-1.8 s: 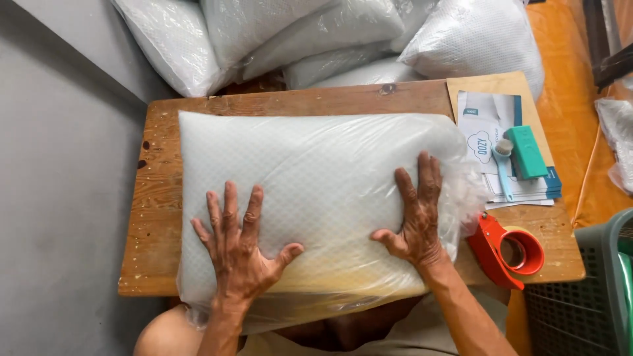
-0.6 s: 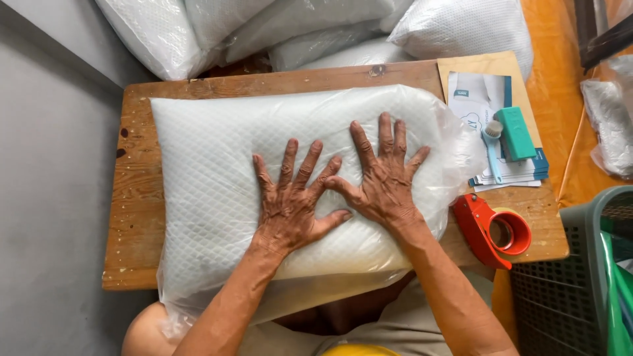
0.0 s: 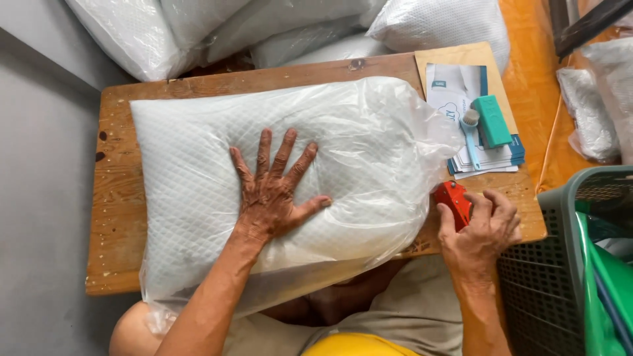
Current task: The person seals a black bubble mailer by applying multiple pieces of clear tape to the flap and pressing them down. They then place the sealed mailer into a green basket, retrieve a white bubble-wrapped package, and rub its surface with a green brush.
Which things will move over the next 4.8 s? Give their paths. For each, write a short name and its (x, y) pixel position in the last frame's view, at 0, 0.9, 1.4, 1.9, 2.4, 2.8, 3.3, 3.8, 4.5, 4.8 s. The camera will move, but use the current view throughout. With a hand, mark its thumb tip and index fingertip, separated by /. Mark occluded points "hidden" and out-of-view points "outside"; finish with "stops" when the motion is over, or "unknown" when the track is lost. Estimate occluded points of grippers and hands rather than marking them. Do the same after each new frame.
white pillow in clear plastic bag: (282, 186) (279, 188) (280, 194) (273, 194) (268, 192) stops
red tape dispenser: (463, 210) (497, 212) stops
left hand: (331, 203)/(314, 146) (325, 206)/(311, 150) (309, 198)/(299, 145) (390, 197)/(399, 146) (394, 193)/(400, 146) (405, 202)/(403, 146) (411, 190)/(408, 143) (408, 189)/(413, 151) (406, 171)/(408, 140) (409, 170)/(410, 139)
right hand: (442, 207)/(465, 194) (384, 164)/(408, 140) (360, 252)/(376, 206) (413, 256)/(405, 223) (402, 190)/(412, 185) (410, 183)/(412, 180) (420, 161)/(393, 162) (422, 177)/(422, 167) (400, 168)/(406, 172) (407, 176)/(398, 183)

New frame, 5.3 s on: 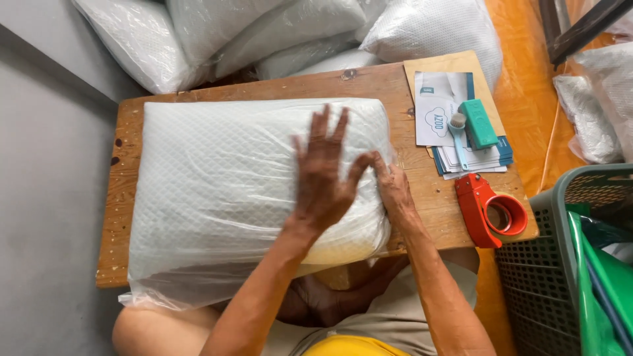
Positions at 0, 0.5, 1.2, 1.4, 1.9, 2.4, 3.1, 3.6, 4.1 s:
white pillow in clear plastic bag: (259, 188) (286, 179) (276, 182) (276, 184) (279, 181) (275, 184) (265, 181) (277, 182) (272, 186)
green brush: (478, 124) (478, 124) (478, 124) (478, 124) (475, 120) (463, 62) (384, 82) (265, 114) (403, 102)
left hand: (374, 156)/(348, 110) (241, 180)/(175, 163) (287, 179)/(250, 130) (285, 177)/(249, 128) (286, 178)/(251, 127) (316, 214)/(292, 157) (314, 217)/(290, 165) (317, 220)/(293, 168) (315, 215)/(290, 159)
right hand: (376, 161)/(371, 172) (404, 125)/(398, 156) (398, 140)/(385, 171) (392, 139)/(390, 143) (461, 115)/(484, 115) (465, 77)/(476, 52) (397, 90)/(407, 92) (289, 144)/(280, 116) (401, 112)/(416, 99)

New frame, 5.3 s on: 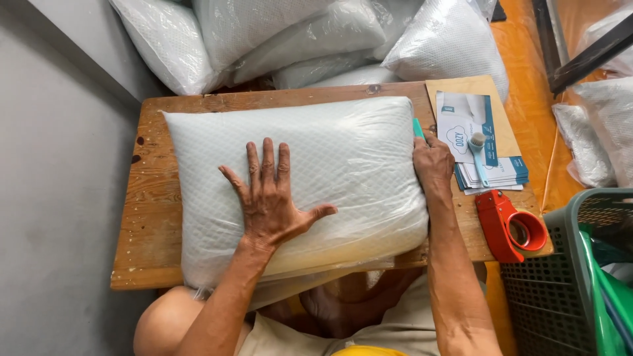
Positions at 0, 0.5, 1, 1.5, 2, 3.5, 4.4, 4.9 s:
white pillow in clear plastic bag: (300, 190) (301, 189) (301, 185) (298, 188) (302, 187) (299, 180) stops
green brush: (418, 133) (337, 127) (379, 139) (426, 147) (346, 157) (431, 149) (399, 153) (427, 148)
left hand: (339, 209)/(286, 146) (315, 216)/(271, 151) (312, 210)/(271, 149) (312, 209)/(269, 148) (311, 208)/(269, 147) (309, 237)/(275, 150) (305, 222)/(270, 140) (309, 222)/(273, 139)
right hand: (418, 137)/(419, 133) (338, 151)/(348, 116) (378, 159)/(382, 129) (419, 155)/(427, 142) (346, 183)/(352, 146) (428, 163)/(438, 148) (398, 173)/(403, 145) (416, 156)/(432, 137)

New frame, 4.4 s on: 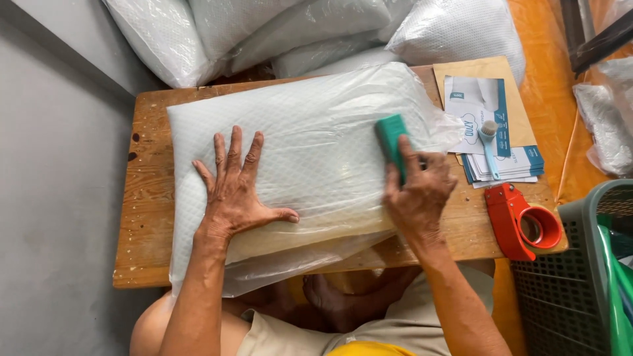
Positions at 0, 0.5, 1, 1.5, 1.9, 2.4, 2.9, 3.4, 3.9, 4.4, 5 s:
green brush: (395, 145) (425, 139) (307, 195) (400, 165) (428, 155) (300, 218) (440, 173) (295, 237) (433, 181) (415, 164) (471, 125)
left hand: (299, 218)/(261, 135) (302, 218)/(264, 134) (294, 223)/(266, 132) (295, 224)/(263, 132) (294, 225)/(262, 132) (290, 227)/(260, 132) (287, 228)/(257, 132) (279, 230)/(258, 133) (279, 233)/(258, 133) (294, 213)/(256, 129) (294, 225)/(258, 133)
right hand: (395, 165)/(400, 136) (415, 147)/(432, 127) (306, 217)/(307, 185) (400, 182)/(410, 150) (417, 166)/(440, 146) (305, 241)/(313, 203) (431, 182)/(443, 165) (303, 254)/(309, 225) (421, 193)/(444, 167) (409, 185)/(434, 149) (455, 138)/(496, 108)

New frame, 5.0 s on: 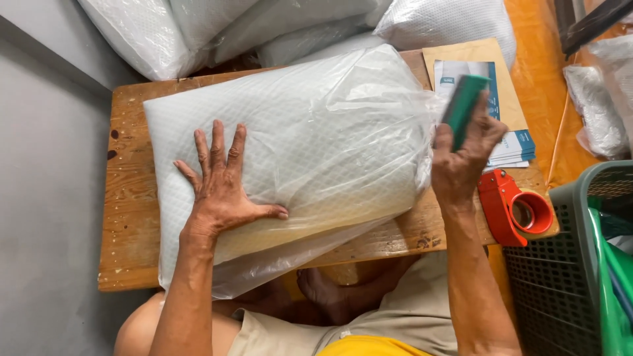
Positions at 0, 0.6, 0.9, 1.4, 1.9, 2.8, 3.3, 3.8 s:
white pillow in clear plastic bag: (287, 160) (285, 166) (283, 163) (288, 167) (288, 173) (278, 172) (287, 179) (268, 185)
green brush: (462, 111) (416, 57) (414, 64) (260, 72) (403, 81) (484, 160) (431, 138) (432, 269)
left hand: (285, 222)/(242, 128) (286, 223)/(241, 130) (289, 225)/(242, 132) (293, 225)/(245, 133) (289, 228)/(241, 135) (286, 214)/(233, 151) (298, 209)/(248, 167) (201, 176)/(162, 157)
right hand: (446, 124)/(486, 92) (413, 68)/(421, 38) (416, 70)/(420, 71) (263, 68)/(274, 78) (411, 84)/(417, 94) (477, 179)/(482, 145) (414, 148)/(412, 140) (419, 290)/(414, 260)

